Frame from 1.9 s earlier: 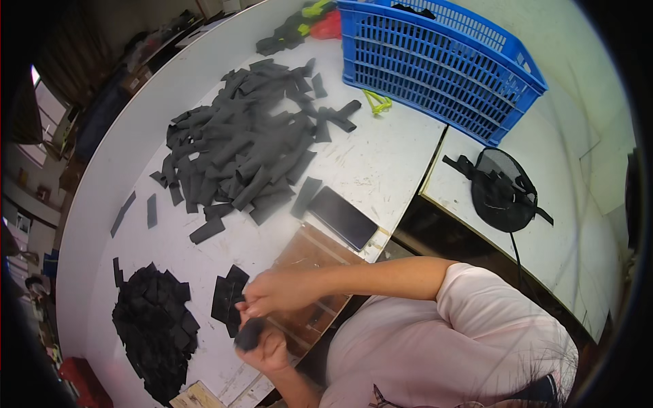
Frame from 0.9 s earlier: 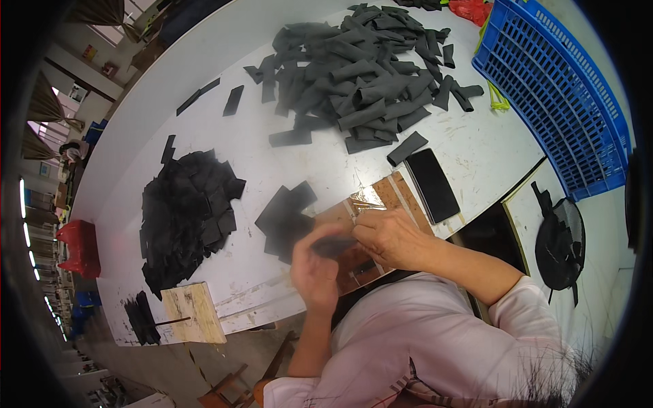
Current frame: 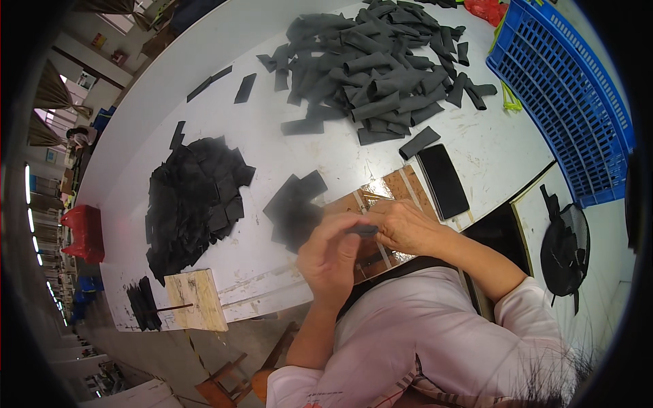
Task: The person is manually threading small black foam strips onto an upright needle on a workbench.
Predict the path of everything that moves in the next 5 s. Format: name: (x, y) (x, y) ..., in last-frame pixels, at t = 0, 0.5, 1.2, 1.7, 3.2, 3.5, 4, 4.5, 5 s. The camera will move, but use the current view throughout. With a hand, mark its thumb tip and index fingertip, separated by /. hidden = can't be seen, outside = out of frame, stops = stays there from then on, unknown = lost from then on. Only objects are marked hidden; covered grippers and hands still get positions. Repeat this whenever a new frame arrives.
black fabric sleeve: (362, 231) (343, 236) (369, 230) (379, 231) hidden hidden hidden hidden hidden
black fabric sleeve: hidden hidden hidden hidden (285, 244) (284, 248) (299, 236) (293, 244) (303, 263)
black fabric sleeve: hidden hidden hidden hidden (315, 216) (316, 215) (309, 220) (303, 225) (303, 225)
left hand: (362, 233)/(356, 220) (309, 240)/(314, 231) (353, 235)/(356, 221) (367, 230)/(363, 214) (290, 261)/(268, 238) (265, 273)/(271, 257) (289, 262)/(287, 254) (295, 256)/(290, 255) (300, 266)/(290, 256)
right hand: (379, 230)/(370, 224) (363, 239)/(369, 233) (375, 237)/(372, 229) (379, 236)/(366, 225) (296, 240)/(292, 240) (294, 236)/(294, 238) (310, 247)/(331, 237) (312, 251)/(307, 244) (309, 266)/(315, 268)

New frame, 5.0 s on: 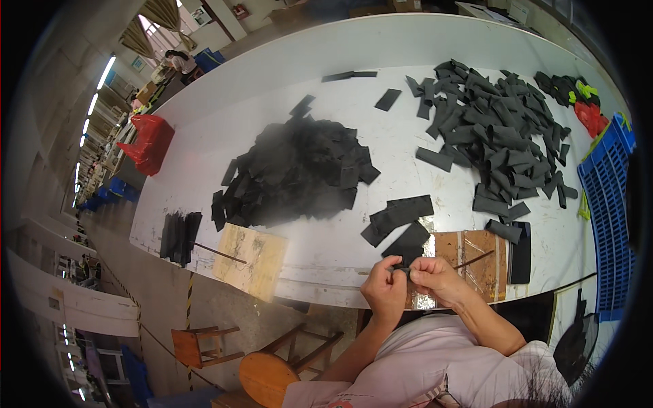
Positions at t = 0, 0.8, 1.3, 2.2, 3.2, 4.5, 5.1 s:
black fabric sleeve: (402, 270) (467, 279) (463, 255) (459, 262) stops
left hand: (393, 272)/(392, 260) (453, 279)/(460, 264) (447, 249)/(461, 233) (452, 259)/(454, 245) (463, 255)/(460, 252) (424, 242)/(432, 235) (455, 239)/(456, 231)
right hand: (411, 274)/(413, 278) (483, 274)/(483, 276) (476, 245)/(473, 260) (465, 250)/(465, 259) (472, 267)/(477, 260) (463, 272)/(468, 268) (472, 272)/(482, 267)

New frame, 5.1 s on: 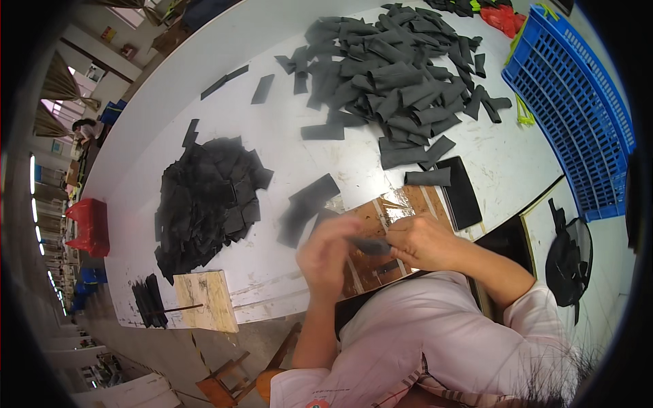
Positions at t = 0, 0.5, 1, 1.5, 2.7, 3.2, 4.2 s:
black fabric sleeve: hidden hidden (294, 246) (302, 261) (330, 261) (359, 300) (361, 241)
black fabric sleeve: (315, 193) (301, 179) (278, 213) (286, 203) stops
black fabric sleeve: (293, 224) (302, 209) (303, 257) hidden hidden (340, 272) (340, 272)
left hand: (347, 234)/(348, 221) (291, 194)/(286, 193) (274, 240)/(272, 234) (286, 258)/(288, 250) (314, 276)/(307, 269) (354, 302)/(347, 285) (338, 238)/(347, 220)
right hand: (392, 253)/(401, 244) (376, 298)/(380, 292) (301, 242)/(311, 239) (313, 253)/(307, 248) (323, 279)/(327, 284) (363, 292)/(366, 287) (366, 225)/(377, 241)

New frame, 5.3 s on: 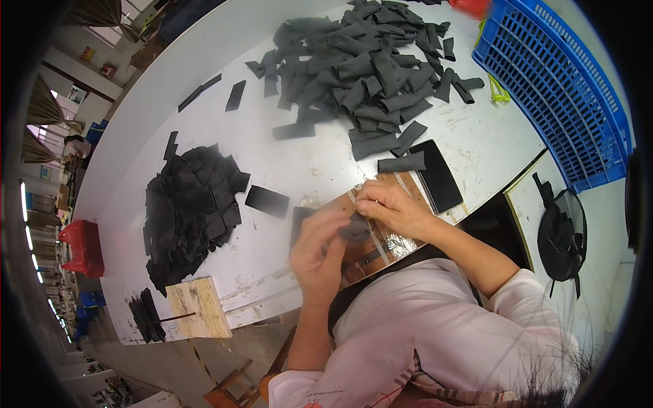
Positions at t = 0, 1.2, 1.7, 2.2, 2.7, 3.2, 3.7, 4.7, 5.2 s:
black fabric sleeve: (355, 228) (336, 233) (363, 133) hidden hidden hidden hidden hidden hidden
black fabric sleeve: (267, 201) (267, 201) (267, 201) (274, 208) (344, 256) (350, 257) (353, 258) (346, 244) (361, 260)
left hand: (347, 233)/(342, 219) (299, 240)/(308, 233) (271, 206)/(266, 206) (269, 215)/(263, 211) (303, 268)/(291, 259) (334, 266)/(334, 257) (338, 262)/(336, 258) (340, 258)/(331, 247) (352, 256)/(345, 245)
right hand: (354, 215)/(364, 218) (353, 240)/(363, 231) (351, 165)/(363, 178) (338, 279)/(344, 261) (356, 262)/(353, 253) (370, 264)/(368, 251) (350, 272)/(356, 262) (350, 249)/(357, 257) (363, 246)/(367, 244)

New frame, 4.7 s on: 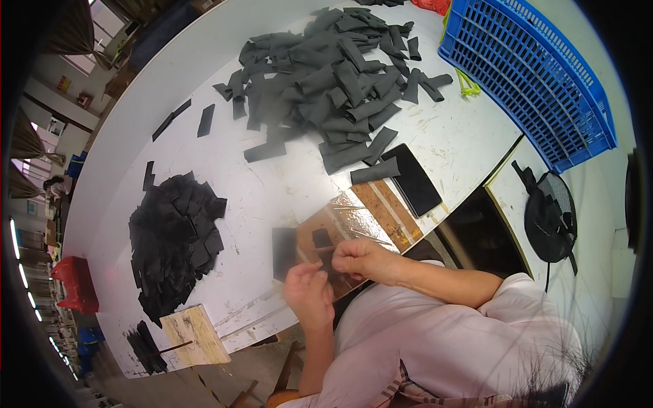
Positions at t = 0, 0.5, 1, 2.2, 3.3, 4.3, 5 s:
black fabric sleeve: (328, 260) (342, 275) (303, 274) (298, 268) (323, 251) (336, 247) (306, 253)
left hand: (323, 274)/(313, 265) (333, 272)/(324, 262) (290, 261)/(298, 247) (290, 257)/(292, 235) (321, 261)/(308, 248) (343, 240)/(337, 240) (275, 268)/(287, 250)
right hand: (331, 265)/(339, 272) (342, 261)/(346, 259) (316, 241)/(326, 252) (303, 240)/(321, 251) (340, 256)/(337, 240) (344, 249)/(347, 245) (335, 258)/(343, 247)

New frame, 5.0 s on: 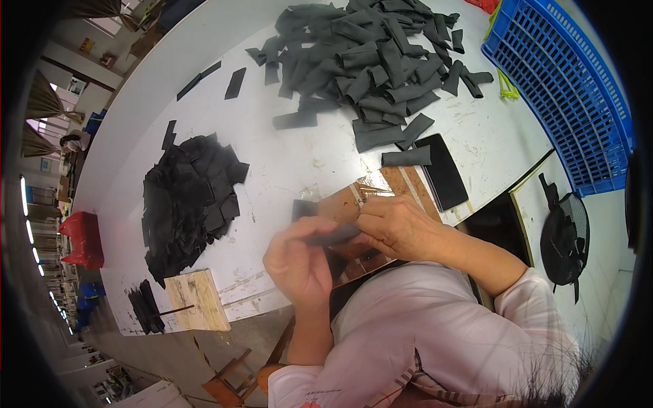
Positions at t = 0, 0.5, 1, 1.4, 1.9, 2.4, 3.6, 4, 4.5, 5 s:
black fabric sleeve: (333, 235) (337, 235) (345, 50) hidden hidden hidden hidden hidden hidden hidden
black fabric sleeve: (304, 212) (304, 212) (304, 212) (266, 219) (287, 248) (291, 252) (306, 267) (298, 275) (305, 264) (346, 289)
left hand: (299, 247)/(313, 229) (301, 235)/(309, 229) (292, 216)/(284, 213) (264, 211)/(261, 208) (274, 278)/(276, 256) (288, 279)/(290, 264) (314, 258)/(310, 255) (307, 269)/(299, 256) (317, 271)/(305, 255) (349, 287)/(339, 269)
right hand: (358, 242)/(368, 232) (358, 238)/(371, 231) (348, 109)/(369, 111) (330, 274)/(343, 255) (308, 234)/(308, 244) (311, 236)/(311, 246) (321, 261)/(314, 250) (317, 257)/(316, 257) (327, 259)/(335, 265) (358, 275)/(360, 272)

